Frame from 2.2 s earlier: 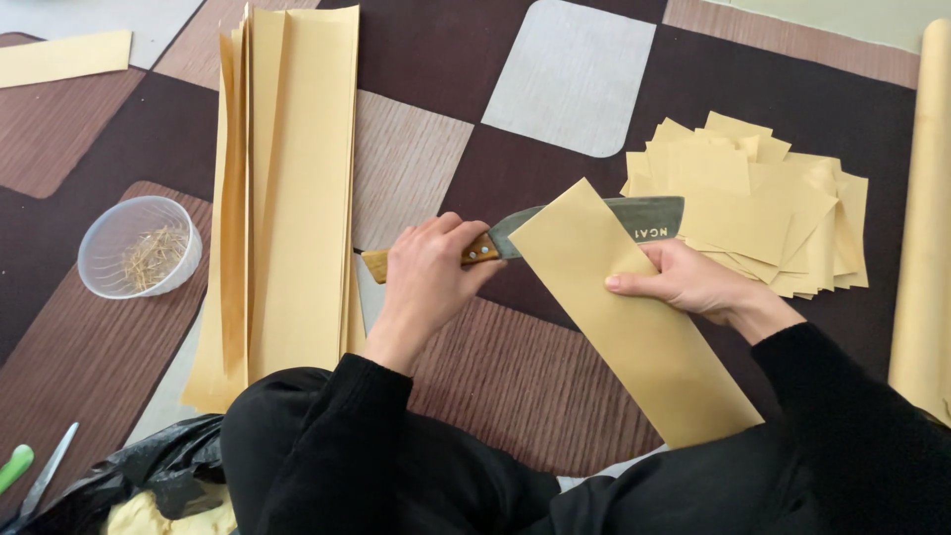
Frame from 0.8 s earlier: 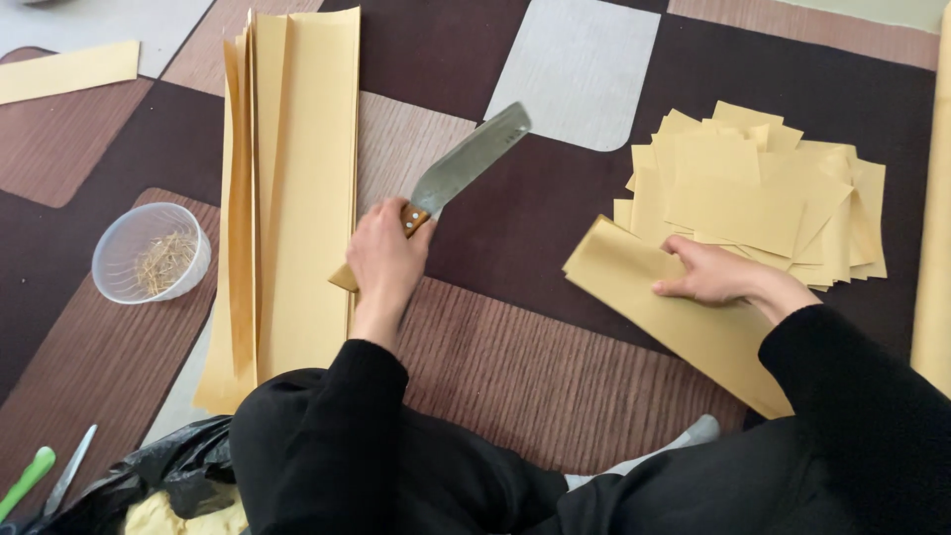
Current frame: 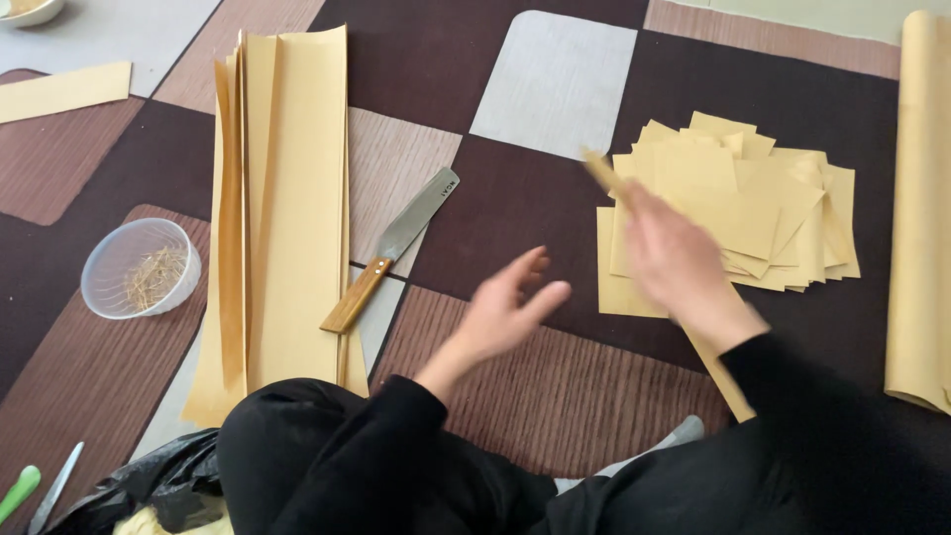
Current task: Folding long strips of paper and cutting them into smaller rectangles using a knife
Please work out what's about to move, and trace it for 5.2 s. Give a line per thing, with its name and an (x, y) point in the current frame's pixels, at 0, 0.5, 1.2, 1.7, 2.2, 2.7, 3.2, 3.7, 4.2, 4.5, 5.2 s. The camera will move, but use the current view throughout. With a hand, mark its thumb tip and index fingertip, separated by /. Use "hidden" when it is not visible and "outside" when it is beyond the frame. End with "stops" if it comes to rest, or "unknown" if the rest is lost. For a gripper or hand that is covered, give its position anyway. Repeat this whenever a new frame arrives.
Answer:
yellow paper strip: (669, 285) (519, 232) (480, 226) (502, 260) (521, 289) (524, 291) (536, 283) (536, 285) (537, 285) (537, 287) (554, 296)
left hand: (552, 287)/(535, 252) (471, 217)/(468, 215) (391, 213)/(390, 216) (470, 244)/(464, 193) (525, 320)/(538, 272) (562, 334)/(537, 273) (509, 300)/(496, 256) (503, 296)/(495, 256) (505, 298)/(496, 258) (505, 300)/(496, 260) (521, 315)/(513, 273)
right hand: (633, 228)/(628, 188) (540, 273)/(577, 194) (609, 247)/(602, 254) (590, 270)/(588, 273) (577, 294)/(577, 295) (574, 288)/(577, 300) (591, 284)/(588, 293) (591, 285)/(588, 294) (592, 285)/(589, 295) (592, 288)/(590, 298) (532, 300)/(520, 278)

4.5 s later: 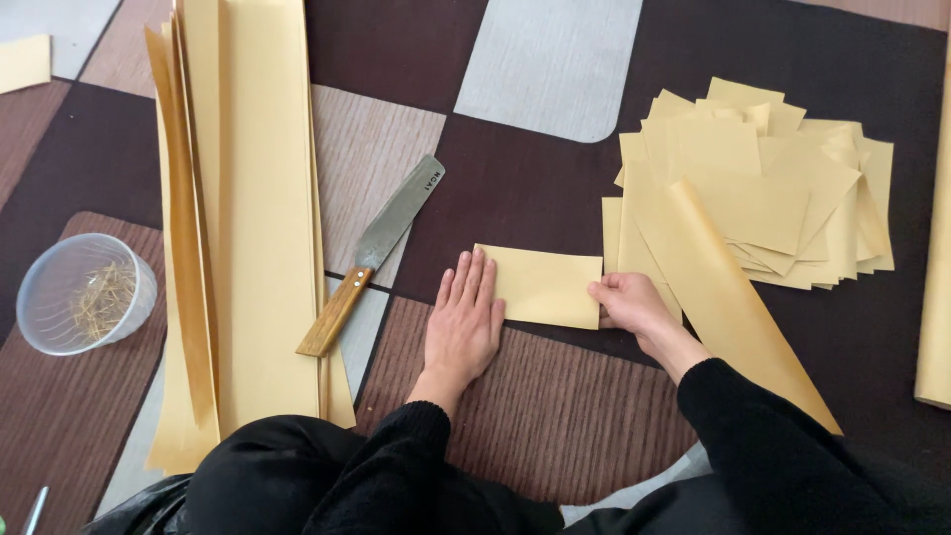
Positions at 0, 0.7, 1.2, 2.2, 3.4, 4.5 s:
yellow paper strip: (535, 287) (553, 298) (558, 294) (561, 287) (562, 302) (561, 307)
left hand: (502, 303)/(491, 260) (519, 318)/(509, 273) (512, 319)/(506, 275) (517, 352)/(508, 313) (504, 313)/(495, 285) (547, 276)/(555, 291)
right hand: (593, 285)/(592, 295) (530, 303)/(517, 280) (523, 300)/(513, 266) (514, 297)/(508, 271) (540, 296)/(554, 240) (576, 244)/(570, 248)

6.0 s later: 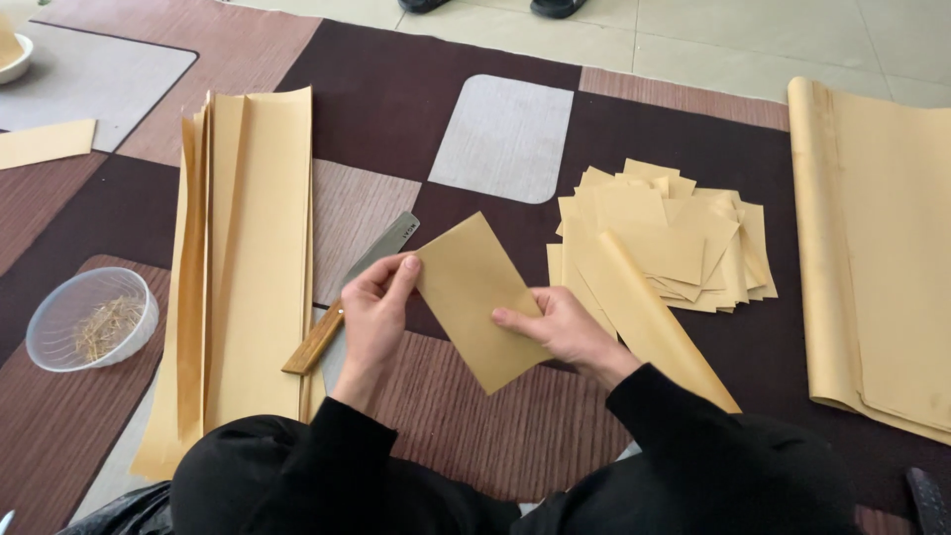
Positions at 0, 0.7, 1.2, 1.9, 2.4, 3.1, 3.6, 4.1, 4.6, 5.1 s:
wooden-handled knife: (357, 279) (354, 291) (359, 268) (445, 254) (435, 252) (433, 252) (435, 260) (463, 266) (451, 269) (456, 270)
yellow paper strip: (483, 302) (537, 281) (559, 263) (649, 225) (630, 228) (634, 229) (604, 232) (544, 279) (562, 277) (570, 272)
left hand: (414, 261)/(420, 253) (348, 330)/(316, 314) (346, 307)/(325, 298) (421, 295)/(394, 279) (412, 293)/(386, 279) (411, 291)/(383, 277) (416, 296)/(392, 280) (439, 302)/(420, 280) (426, 308)/(406, 284) (433, 310)/(413, 284)
right hand: (496, 319)/(504, 324) (553, 290)/(553, 295) (583, 271)/(574, 276) (666, 239)/(658, 250) (648, 240)/(634, 248) (650, 241)/(636, 248) (623, 250)/(620, 255) (561, 289)/(564, 292) (577, 288)/(579, 291) (585, 281)/(589, 284)

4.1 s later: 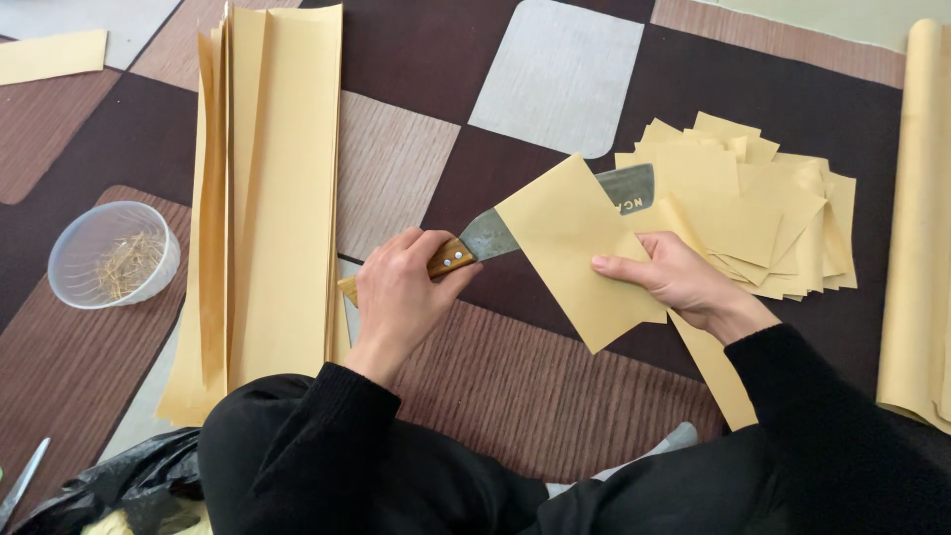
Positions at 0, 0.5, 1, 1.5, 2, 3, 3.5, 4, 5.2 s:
wooden-handled knife: (495, 233) (481, 236) (486, 237) (487, 236) (470, 225) (479, 230) (490, 238) (486, 237) (491, 244)
yellow paper strip: (581, 253) (599, 251) (608, 246) (586, 258) (616, 235) (601, 251) (580, 270) (589, 264) (583, 294)
left hand: (468, 270)/(449, 246) (453, 275)/(434, 249) (461, 278)/(441, 249) (457, 275)/(442, 245) (442, 267)/(425, 236) (450, 271)/(436, 242) (461, 275)/(446, 243) (458, 275)/(443, 242) (463, 281)/(449, 246)
right hand: (599, 265)/(601, 268) (615, 264)/(617, 267) (624, 257)/(626, 260) (603, 269)/(605, 270) (630, 251)/(632, 254) (618, 262)/(620, 265) (596, 283)/(601, 284) (606, 276)/(610, 277) (600, 302)/(602, 300)

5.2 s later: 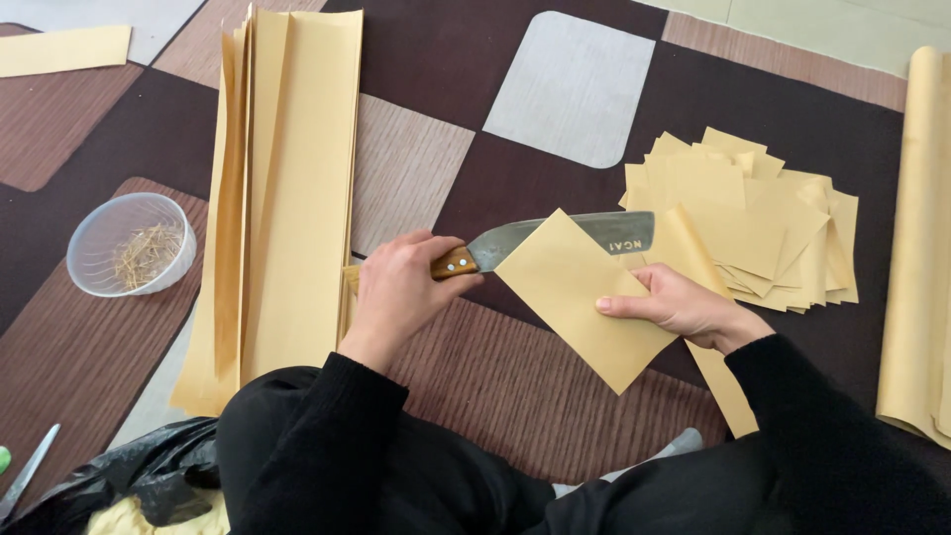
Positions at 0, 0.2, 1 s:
wooden-handled knife: (499, 248) (488, 242) (442, 242)
yellow paper strip: (587, 300) (593, 296) (601, 267)
left hand: (471, 283)/(458, 248) (460, 276)/(447, 243) (432, 280)/(418, 247)
right hand: (604, 309)/(605, 307) (611, 304)/(612, 303) (613, 275)/(613, 284)

